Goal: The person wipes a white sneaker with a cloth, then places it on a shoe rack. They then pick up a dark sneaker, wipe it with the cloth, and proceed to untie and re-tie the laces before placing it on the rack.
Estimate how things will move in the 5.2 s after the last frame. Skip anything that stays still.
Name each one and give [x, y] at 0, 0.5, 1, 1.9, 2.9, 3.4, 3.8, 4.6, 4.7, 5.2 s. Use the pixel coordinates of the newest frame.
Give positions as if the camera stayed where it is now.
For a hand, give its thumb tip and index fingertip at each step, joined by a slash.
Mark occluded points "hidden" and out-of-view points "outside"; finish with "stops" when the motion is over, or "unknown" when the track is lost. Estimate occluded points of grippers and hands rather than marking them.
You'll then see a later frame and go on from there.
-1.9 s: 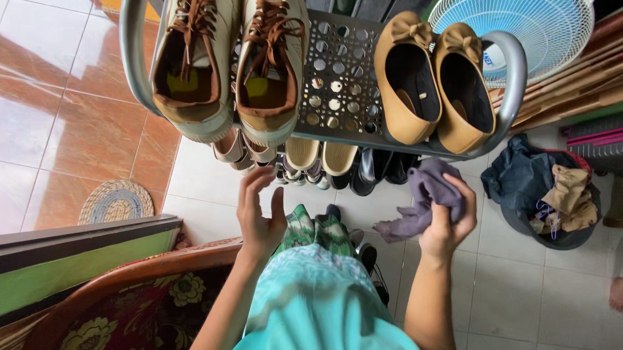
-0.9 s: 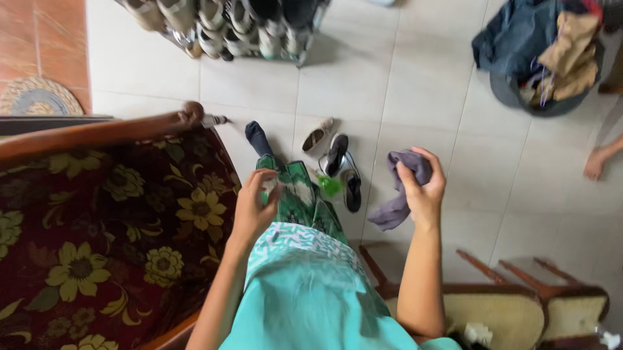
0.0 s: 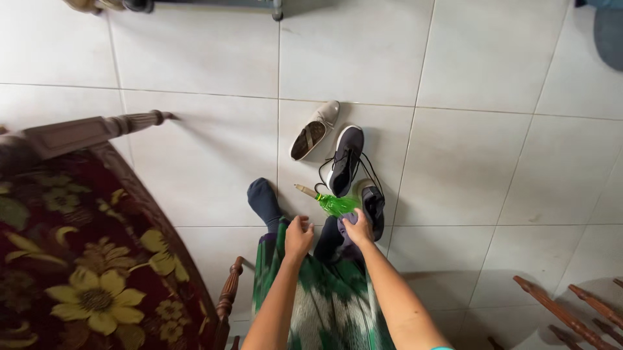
purple cloth: [348, 229] [357, 211] [352, 189] [289, 187] [265, 293] [250, 348] [259, 325] [250, 153] [250, 122] [250, 93]
beige flat shoe: [314, 131] [314, 131] [314, 131] [309, 141] [251, 176] [219, 217] [235, 225] [248, 98] [249, 69] [256, 76]
dark sneaker with white sole: [346, 160] [340, 170] [313, 159] [215, 151] [212, 200] [228, 237] [241, 261] [226, 231] [227, 227] [218, 218]
dark sneaker with white sole: [373, 207] [364, 197] [364, 138] [248, 120] [229, 209] [239, 240] [253, 258] [249, 212] [249, 203] [246, 194]
left hand: [313, 222]/[307, 214] [327, 202]/[331, 191] [287, 200]/[291, 192] [245, 150]/[236, 171] [232, 239]/[237, 258] [247, 253]/[251, 264] [249, 257]/[255, 267] [260, 242]/[267, 252] [259, 229]/[266, 243] [253, 222]/[263, 238]
right hand: [339, 213]/[356, 199] [358, 197]/[371, 199] [352, 182]/[354, 173] [293, 192]/[289, 172] [272, 285]/[257, 285] [257, 330]/outside [265, 314]/[248, 319] [249, 154]/[244, 146] [254, 122]/[245, 113] [253, 87]/[247, 78]

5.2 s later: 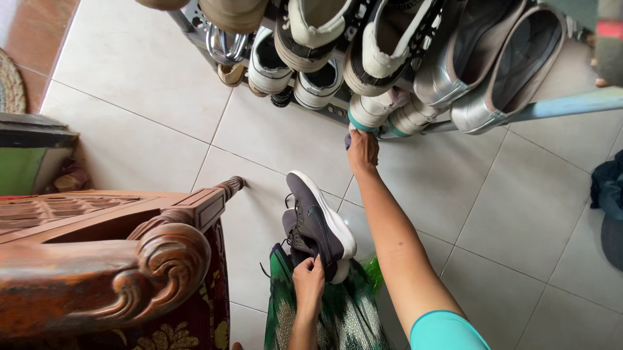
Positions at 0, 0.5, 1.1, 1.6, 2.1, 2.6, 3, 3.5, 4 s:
purple cloth: [349, 141] [379, 245] [404, 348] [416, 288] [395, 251] outside outside [325, 254] [303, 226]
beige flat shoe: [356, 129] hidden hidden hidden hidden hidden outside hidden hidden
dark sneaker with white sole: [295, 236] [303, 271] outside [363, 248] [363, 248] hidden hidden hidden hidden
dark sneaker with white sole: [320, 224] [330, 226] [385, 259] [381, 216] [380, 178] [335, 242] [218, 270] [256, 242] [265, 224]
left hand: [318, 252]/[321, 271] [328, 275]/[322, 290] [378, 341]/[363, 338] [387, 289]/[366, 227] [373, 262]/[370, 193] outside outside outside/[209, 318] [257, 326]/[224, 311]
right hand: [353, 137]/[352, 129] [379, 243]/[381, 227] [388, 316]/[393, 321] [398, 251]/[405, 253] [388, 230]/[396, 233] outside outside [312, 254]/[334, 235] [287, 234]/[317, 233]

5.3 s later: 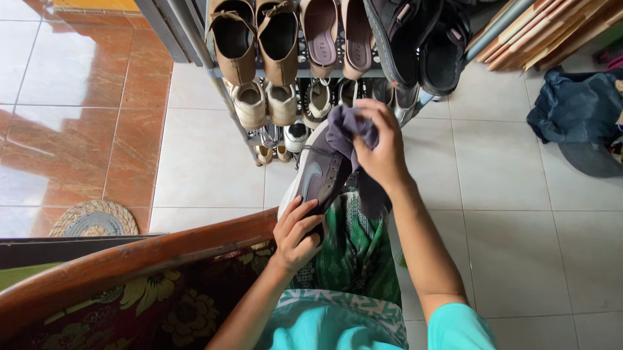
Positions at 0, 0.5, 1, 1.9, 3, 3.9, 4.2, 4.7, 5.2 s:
purple cloth: [350, 136] [328, 150] [353, 170] [362, 156] [338, 186] [349, 171] [365, 168] [318, 160] [290, 175]
dark sneaker with white sole: [319, 173] [319, 182] [327, 176] [325, 186] [316, 175] [310, 179] [323, 180] [299, 192] [304, 207]
left hand: [326, 224]/[312, 239] [325, 226]/[312, 231] [317, 204]/[296, 214] [309, 195]/[284, 177] [315, 185]/[288, 173] [292, 183]/[281, 176] [312, 215]/[297, 205] [320, 244]/[301, 239] [318, 239]/[297, 247]
right hand: [350, 134]/[349, 115] [338, 154]/[333, 139] [351, 175]/[365, 165] [369, 150]/[375, 142] [326, 199]/[332, 183] [348, 177]/[359, 162] [357, 155]/[369, 146] [315, 167]/[319, 153] [286, 181]/[286, 165]

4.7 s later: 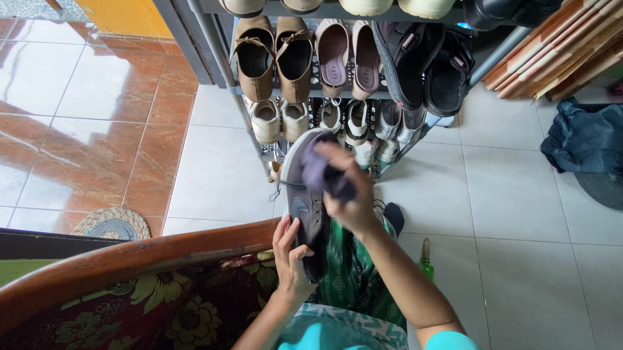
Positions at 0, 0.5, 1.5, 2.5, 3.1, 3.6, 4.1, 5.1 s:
purple cloth: [323, 170] [297, 183] [299, 181] [309, 167] [354, 200] [350, 136] [349, 192] [312, 186]
dark sneaker with white sole: [306, 202] [309, 217] [314, 223] [318, 216] [317, 200] [316, 203] [319, 199] [295, 199]
left hand: [323, 254]/[305, 246] [322, 249]/[300, 255] [319, 252]/[302, 251] [326, 253]/[306, 246] [328, 247]/[302, 238] [328, 250]/[306, 244] [327, 249]/[307, 239] [305, 233]/[277, 221]
right hand: [320, 176]/[324, 163] [293, 188]/[294, 172] [291, 195]/[291, 177] [313, 178]/[308, 157] [344, 205]/[356, 197] [351, 144]/[357, 130] [342, 202]/[352, 189] [309, 197]/[313, 177]

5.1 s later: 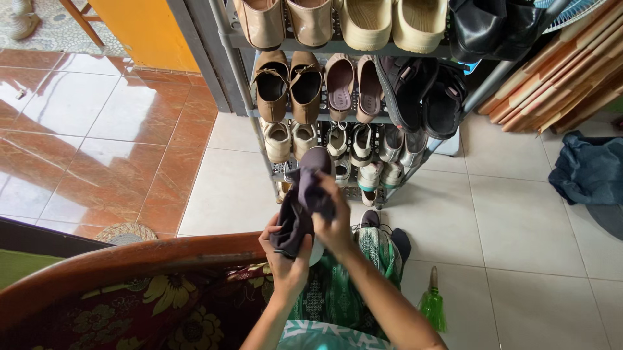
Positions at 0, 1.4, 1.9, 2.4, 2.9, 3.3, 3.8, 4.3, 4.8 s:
purple cloth: [315, 192] [288, 237] [301, 244] [296, 265] [294, 266] [305, 232] [312, 210] [335, 219] [334, 186]
dark sneaker with white sole: [300, 206] [308, 193] [309, 195] [306, 204] [298, 201] [305, 198] [300, 207] [293, 215] [292, 220]
left hand: [308, 239]/[282, 226] [283, 225]/[270, 212] [285, 225]/[272, 213] [275, 225]/[271, 215] [274, 227]/[273, 218] [275, 238]/[272, 221] [278, 241]/[276, 225] [262, 280]/[274, 271] [285, 287]/[280, 282]
right hand: [312, 203]/[316, 184] [293, 249]/[300, 240] [303, 257]/[311, 242] [302, 272]/[301, 255] [293, 273]/[299, 258] [301, 240]/[310, 228] [310, 218]/[317, 207] [328, 221]/[336, 214] [338, 198]/[344, 184]

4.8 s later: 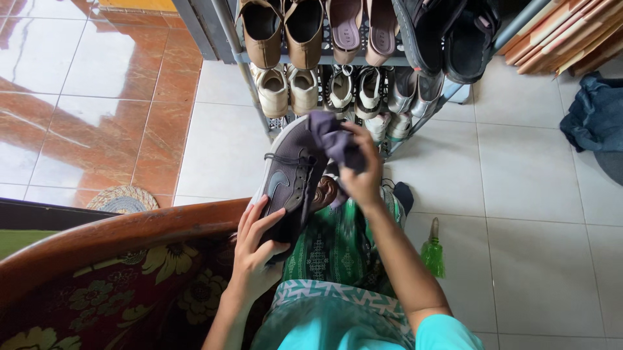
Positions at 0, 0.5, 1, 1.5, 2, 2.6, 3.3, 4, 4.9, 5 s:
purple cloth: [336, 144] [426, 162] [394, 101] [389, 90] stops
dark sneaker with white sole: [290, 183] [289, 180] [289, 183] [298, 181] [303, 191] [298, 189] [297, 189] [309, 186] [309, 198] [309, 199]
left hand: [286, 253]/[281, 248] [291, 239]/[283, 233] [293, 242]/[283, 237] [297, 248]/[283, 249] [290, 253]/[283, 252] [289, 242]/[282, 240] [300, 234]/[285, 232] [320, 244]/[296, 215] stops
right hand: [340, 157]/[346, 141] [444, 149]/[442, 142] [432, 74]/[420, 69] [330, 175]/[330, 157] [313, 179]/[317, 171] [306, 181]/[307, 167] [409, 92]/[404, 61] outside outside outside

